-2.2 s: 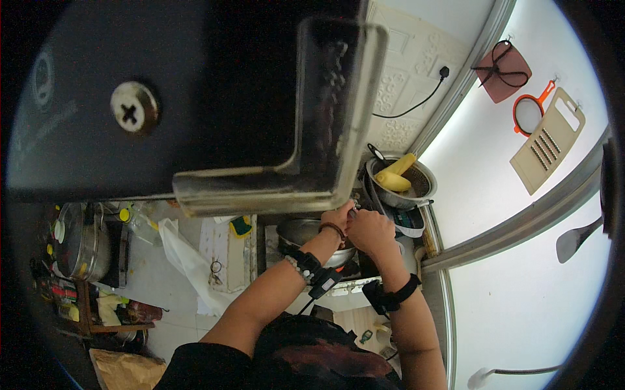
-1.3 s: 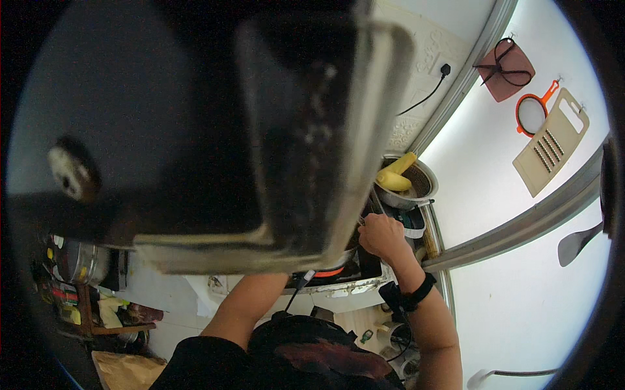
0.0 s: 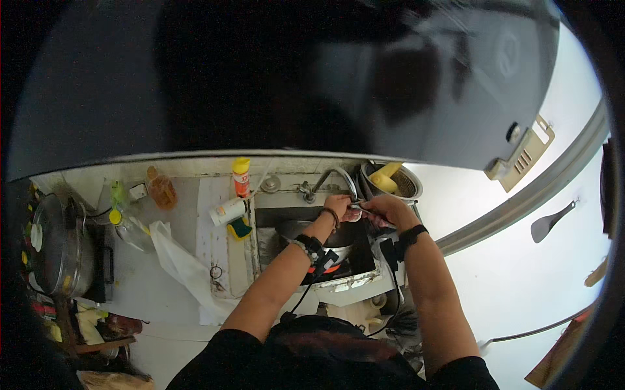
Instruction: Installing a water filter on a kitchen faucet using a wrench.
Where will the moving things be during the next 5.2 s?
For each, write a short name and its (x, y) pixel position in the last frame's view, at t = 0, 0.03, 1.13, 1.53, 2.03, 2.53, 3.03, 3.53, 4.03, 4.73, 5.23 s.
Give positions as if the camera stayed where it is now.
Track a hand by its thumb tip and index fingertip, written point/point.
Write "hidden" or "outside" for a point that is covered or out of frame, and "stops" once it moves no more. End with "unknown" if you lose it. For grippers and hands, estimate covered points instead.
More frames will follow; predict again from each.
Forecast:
adjustable metal wrench: (371, 214) (374, 214) (363, 242) (354, 260) (353, 261) (360, 259) (359, 258) (355, 257) (350, 258) (357, 244) (351, 233)
left hand: (349, 198)/(351, 196) (352, 199)/(353, 198) (356, 236)/(356, 225) (348, 242)/(346, 233) (348, 240)/(346, 233) (352, 239)/(348, 232) (352, 238)/(348, 230) (349, 236)/(343, 229) (341, 235)/(336, 228) (343, 208)/(340, 210) (338, 205)/(336, 203)
right hand: (360, 204)/(369, 214) (362, 205)/(371, 216) (366, 238)/(361, 244) (357, 245)/(353, 238) (355, 247)/(351, 241) (360, 243)/(356, 245) (361, 242)/(357, 242) (353, 243)/(349, 242) (350, 240)/(346, 242) (361, 215)/(353, 221) (358, 216)/(350, 218)

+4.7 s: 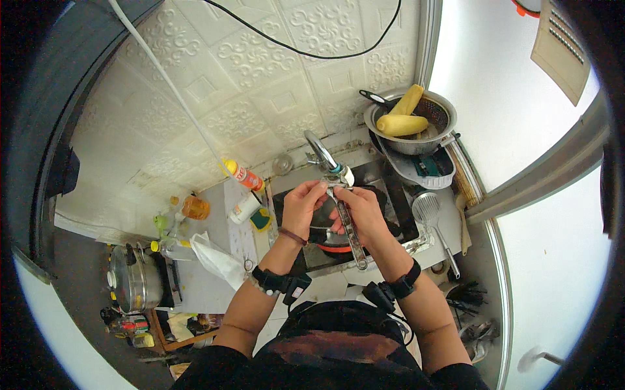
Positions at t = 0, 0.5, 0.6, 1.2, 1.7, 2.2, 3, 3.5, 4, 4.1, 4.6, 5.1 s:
adjustable metal wrench: (348, 224) (343, 210) (334, 213) (347, 212) (351, 202) (354, 204) (350, 206) (342, 201) (344, 204) (344, 203) stops
left hand: (320, 184)/(324, 184) (324, 177)/(328, 173) (323, 177)/(328, 174) (330, 187)/(334, 177) (339, 190)/(343, 180) (342, 194)/(344, 180) (338, 193)/(342, 181) (335, 192)/(340, 192) (342, 182)/(355, 193) (343, 181)/(354, 192) (340, 185)/(352, 196) (339, 181)/(350, 190)
right hand: (338, 189)/(334, 198) (336, 190)/(330, 195) (333, 191)/(326, 196) (341, 188)/(334, 192) (346, 181)/(345, 192) (345, 180)/(348, 192) (343, 182)/(341, 198) (339, 194)/(332, 208) (341, 197)/(335, 214) (340, 194)/(334, 213) (337, 200)/(331, 217) (335, 196)/(329, 214)

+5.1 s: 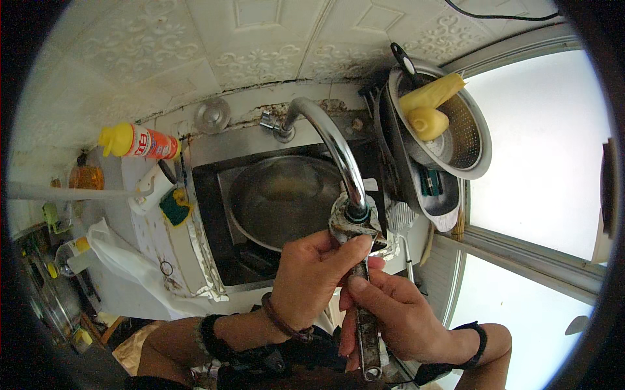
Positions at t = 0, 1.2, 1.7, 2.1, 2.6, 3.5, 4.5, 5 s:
adjustable metal wrench: (362, 290) (390, 274) (399, 266) (398, 267) (385, 276) (378, 285) (352, 296) (357, 294)
left hand: (361, 237)/(368, 245) (371, 235)/(384, 246) (369, 256)/(376, 268) (376, 239)/(389, 248) (370, 233)/(378, 240) (367, 243)/(377, 252) (358, 273)/(362, 279) (351, 275)/(356, 283)
right hand: (360, 279)/(344, 306) (390, 271)/(375, 298) (403, 269)/(393, 295) (400, 268)/(392, 295) (384, 276)/(372, 302) (381, 288)/(366, 311) (355, 293)/(345, 304) (361, 286)/(351, 298)

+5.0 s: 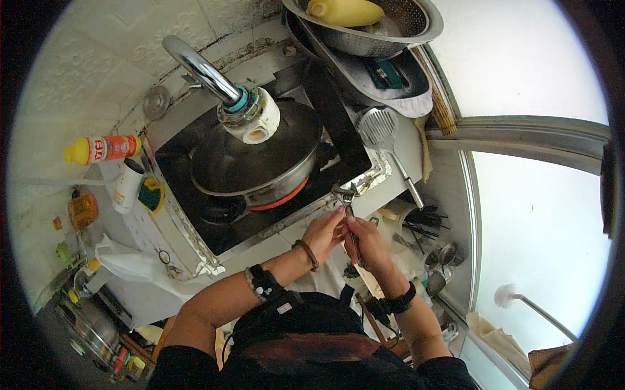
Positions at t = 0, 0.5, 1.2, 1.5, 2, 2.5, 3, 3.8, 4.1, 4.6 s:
adjustable metal wrench: (352, 229) (345, 241) (286, 208) (282, 203) (282, 205) (297, 187) (285, 180) (285, 157) (295, 151) (325, 135)
white faucet water filter: (250, 116) (250, 116) (250, 116) (250, 116) (250, 116) (250, 116) (250, 116) (250, 116) (271, 94) (269, 99)
left hand: (339, 209)/(349, 216) (341, 210)/(341, 199) (259, 160)/(288, 158) (262, 157)/(288, 161) (262, 159)/(283, 159) (255, 130)/(290, 139) (254, 112)/(291, 127) (239, 113)/(241, 94) (268, 114)/(280, 79) (273, 121)/(274, 80)
right hand: (353, 218)/(346, 235) (336, 251)/(337, 220) (283, 211)/(281, 238) (284, 207)/(280, 231) (282, 212)/(279, 238) (286, 175)/(278, 212) (268, 166)/(256, 190) (277, 145)/(274, 181) (291, 145)/(288, 179) (321, 134)/(330, 168)

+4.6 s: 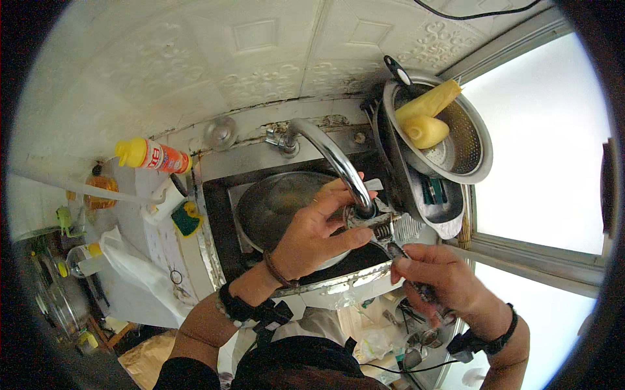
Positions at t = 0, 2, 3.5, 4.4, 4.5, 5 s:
adjustable metal wrench: (402, 259) (398, 279) hidden (424, 304) stops
white faucet water filter: (366, 214) (351, 210) hidden (331, 212) (326, 214) (324, 223)
left hand: (366, 234)/(371, 196) (358, 200)/(345, 176) (321, 182)/(343, 167) (299, 211)/(341, 207) (293, 212)/(335, 213) (293, 220)/(326, 208)
right hand: (401, 260)/(397, 282) (378, 287)/(379, 287) (322, 187)/(361, 169) (319, 224)/(332, 192) (316, 225)/(326, 195) (331, 228)/(337, 183)

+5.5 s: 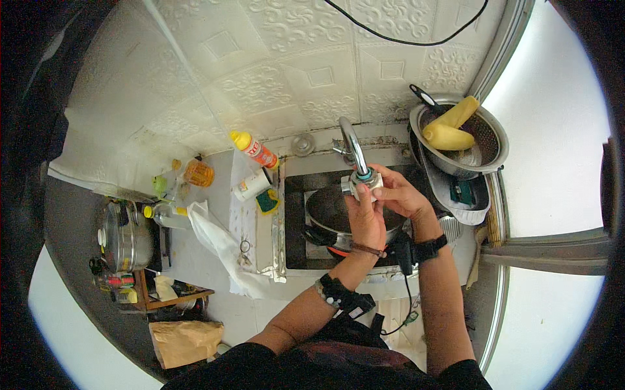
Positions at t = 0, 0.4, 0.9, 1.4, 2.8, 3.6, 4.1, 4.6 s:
white faucet water filter: (365, 184) (360, 188) (337, 188) (293, 182) (280, 177) (341, 189) (376, 172) (377, 172)
curved chrome faucet spout: (351, 139) (347, 143) (333, 137) (321, 120) (300, 125) (327, 127) (350, 137) (353, 127)
left hand: (355, 189)/(361, 180) (329, 201)/(333, 195) (326, 170)/(329, 170) (294, 180)/(290, 162) (270, 174)/(268, 157) (332, 195)/(328, 173) (361, 173)/(355, 157) (349, 162)/(357, 157)
right hand: (376, 192)/(361, 166) (368, 195)/(359, 176) (325, 198)/(340, 174) (290, 199)/(313, 174) (294, 181)/(290, 176) (355, 196)/(352, 184) (378, 202)/(394, 175) (389, 188)/(392, 178)

